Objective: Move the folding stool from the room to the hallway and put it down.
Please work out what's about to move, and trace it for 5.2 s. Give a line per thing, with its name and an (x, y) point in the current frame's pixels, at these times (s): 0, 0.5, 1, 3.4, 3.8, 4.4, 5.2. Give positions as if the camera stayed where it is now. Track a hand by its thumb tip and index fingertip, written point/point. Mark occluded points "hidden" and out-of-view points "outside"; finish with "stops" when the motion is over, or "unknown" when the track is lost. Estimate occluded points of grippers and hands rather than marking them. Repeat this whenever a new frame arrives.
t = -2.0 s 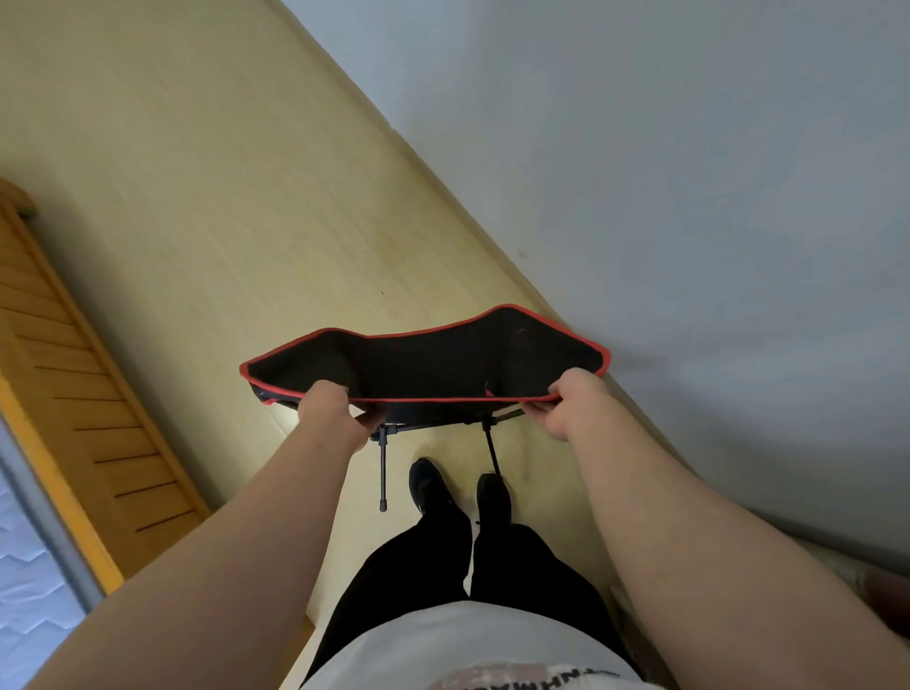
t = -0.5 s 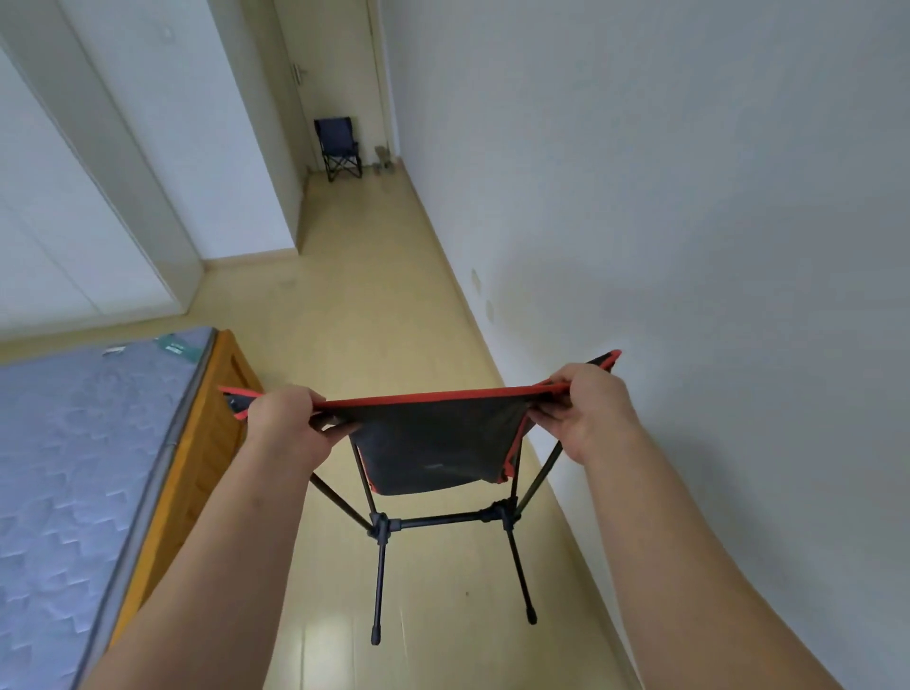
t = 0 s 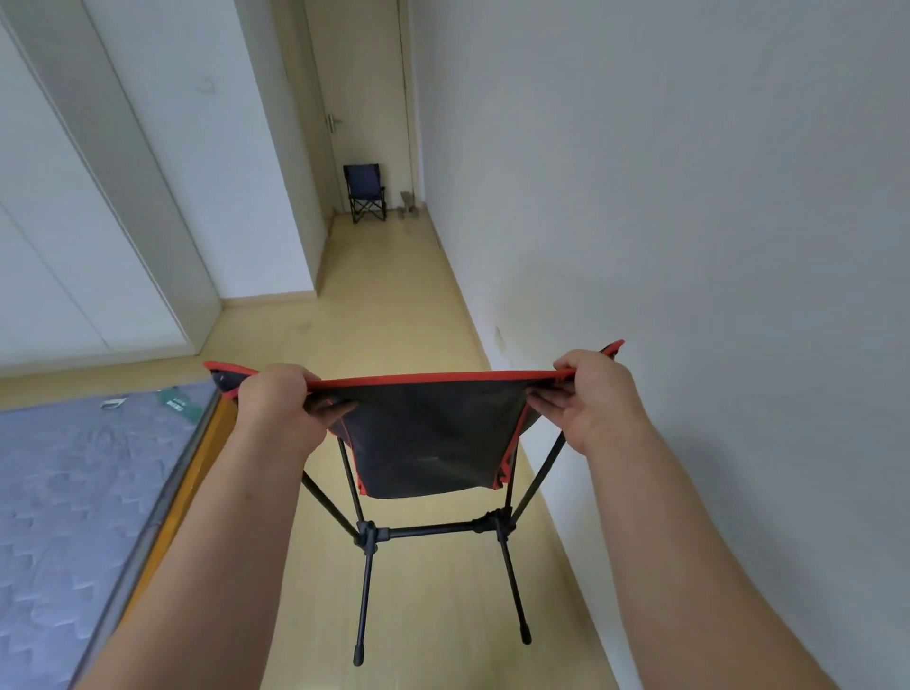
black folding stool with red trim: (427, 431) (394, 316) (403, 254) (348, 168) (356, 157) (362, 148) (366, 137)
right hand: (556, 375)/(556, 371) (485, 280)/(486, 276) (468, 227)/(468, 223) (380, 154)/(381, 153) (386, 146)/(385, 144) (388, 140)/(388, 139) (389, 129)/(389, 126)

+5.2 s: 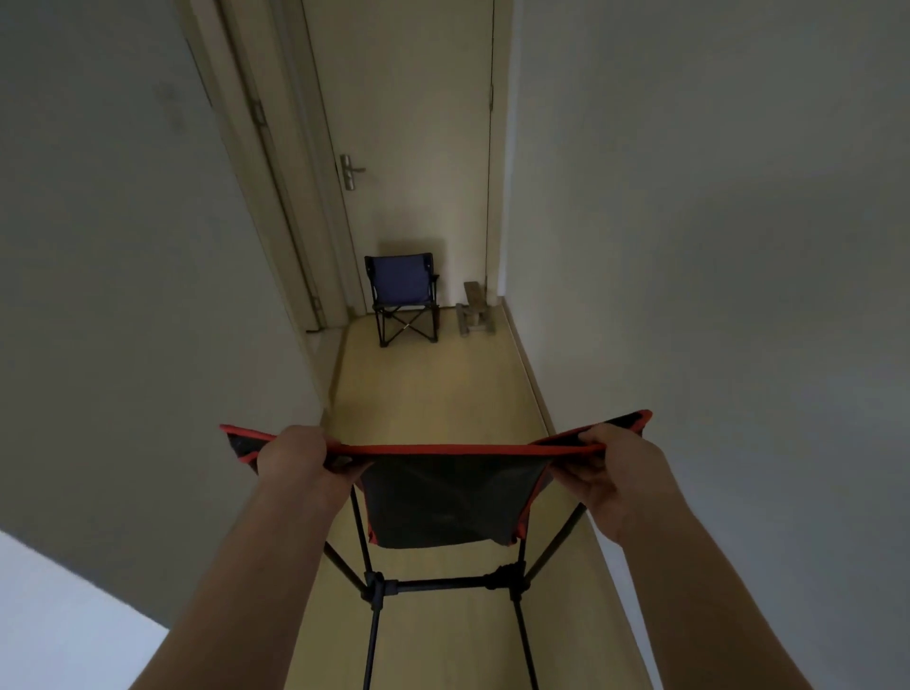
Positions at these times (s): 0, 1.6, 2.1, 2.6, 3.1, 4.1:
black folding stool with red trim: (441, 494) (439, 224) (440, 215) (437, 207) (444, 212) (442, 247)
left hand: (335, 447)/(333, 433) (403, 206)/(403, 203) (401, 210)/(396, 213) unknown
right hand: (576, 444)/(577, 437) (494, 220)/(493, 216) (485, 208)/(486, 206) (477, 202)/(483, 205) (482, 208)/(486, 210) (478, 257)/(483, 260)

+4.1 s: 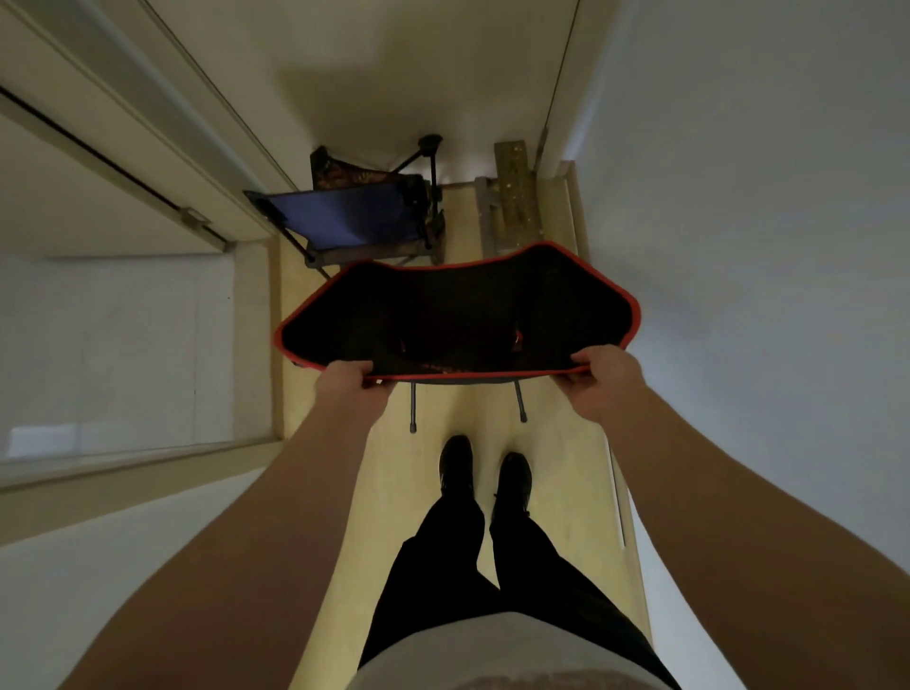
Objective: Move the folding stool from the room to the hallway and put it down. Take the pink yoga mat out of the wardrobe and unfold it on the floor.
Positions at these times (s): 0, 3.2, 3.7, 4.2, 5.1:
black folding stool with red trim: (455, 320) (438, 419) (438, 419) (438, 419) hidden
left hand: (379, 372)/(366, 351) (364, 413)/(369, 403) unknown
right hand: (570, 367)/(579, 343) (512, 403)/(517, 405) outside unknown

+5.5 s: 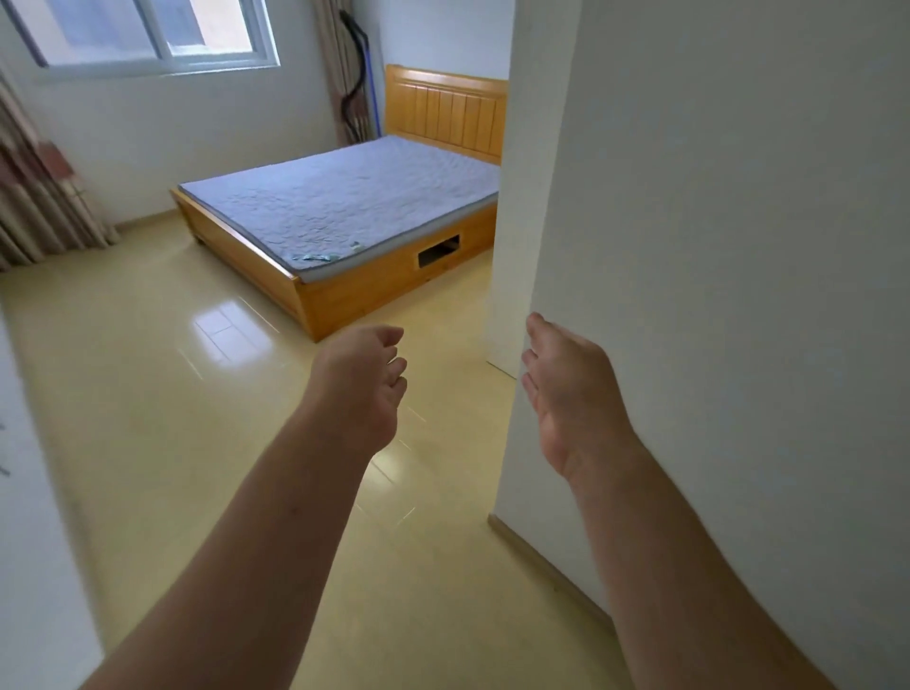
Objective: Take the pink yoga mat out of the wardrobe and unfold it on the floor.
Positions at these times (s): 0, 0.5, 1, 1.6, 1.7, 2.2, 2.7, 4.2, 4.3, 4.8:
left hand: (394, 343)/(401, 338) (286, 295)/(297, 289) (296, 247)/(308, 246) (312, 165)/(313, 173) (313, 159)/(314, 167) (336, 126)/(343, 126) (397, 95)/(401, 99) (565, 54)/(573, 49) (569, 54)/(576, 50) (565, 52)/(567, 50)
right hand: (530, 322)/(522, 332) (393, 263)/(417, 276) (382, 225)/(395, 235) (368, 154)/(383, 165) (365, 145)/(380, 157) (377, 119)/(389, 129) (430, 94)/(440, 102) (557, 59)/(570, 60) (560, 58)/(573, 58) (555, 57)/(565, 60)

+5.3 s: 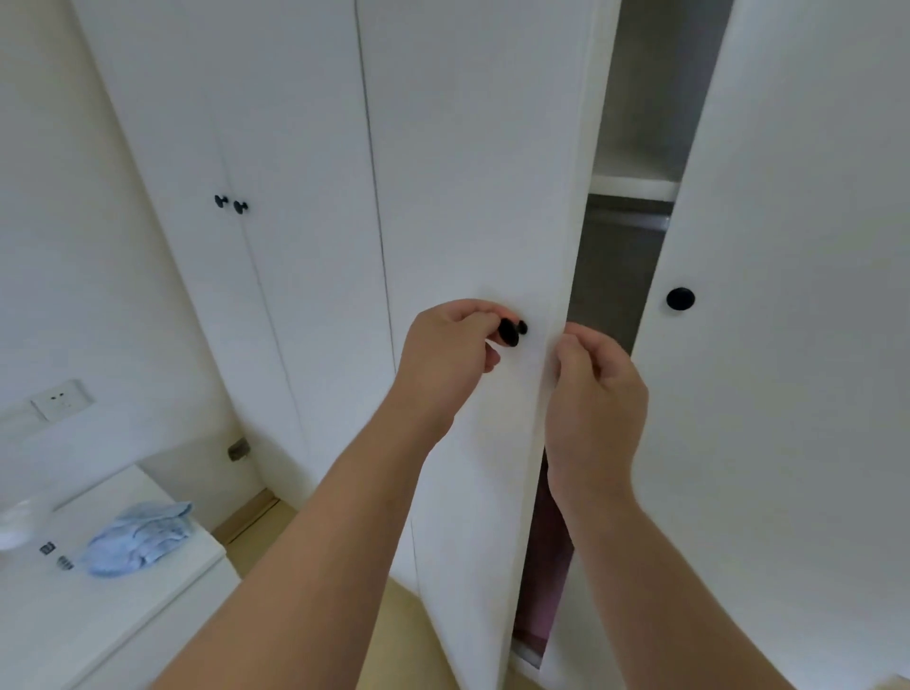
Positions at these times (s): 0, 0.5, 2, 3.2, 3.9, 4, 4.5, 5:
white wardrobe door with black knob: (476, 299) (366, 345) (459, 608) stops
white wardrobe door with black knob: (782, 341) (782, 341) (782, 341) (856, 352) outside outside outside outside
left hand: (484, 327)/(519, 323) (323, 357)/(358, 355) (510, 311)/(514, 300) (617, 304)/(652, 316) (842, 433)/(886, 528) outside outside unknown
right hand: (570, 341)/(554, 326) (411, 397)/(375, 365) (595, 315)/(592, 293) (685, 324)/(668, 354) outside outside unknown

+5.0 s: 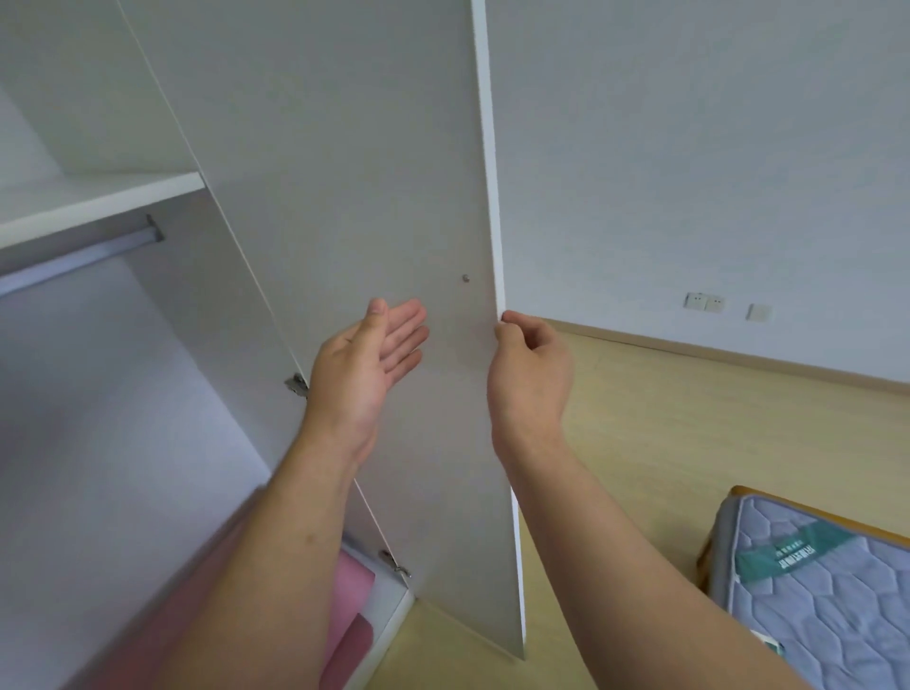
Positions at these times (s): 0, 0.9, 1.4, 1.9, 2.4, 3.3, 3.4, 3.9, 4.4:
pink yoga mat: (263, 612) (263, 612) (263, 612) (263, 612) (263, 612) (263, 612) (263, 612) (263, 612) (235, 648)
left hand: (377, 301)/(416, 306) (50, 512)/(113, 494) (71, 566)/(108, 549) (92, 633)/(117, 616) outside outside outside outside outside
right hand: (510, 329)/(501, 309) (195, 470)/(211, 478) (163, 500)/(182, 531) (158, 578)/(160, 586) (260, 674)/(264, 666) (296, 660)/(293, 668) (302, 659)/(300, 661) (308, 654)/(315, 654) (296, 635)/(298, 639)

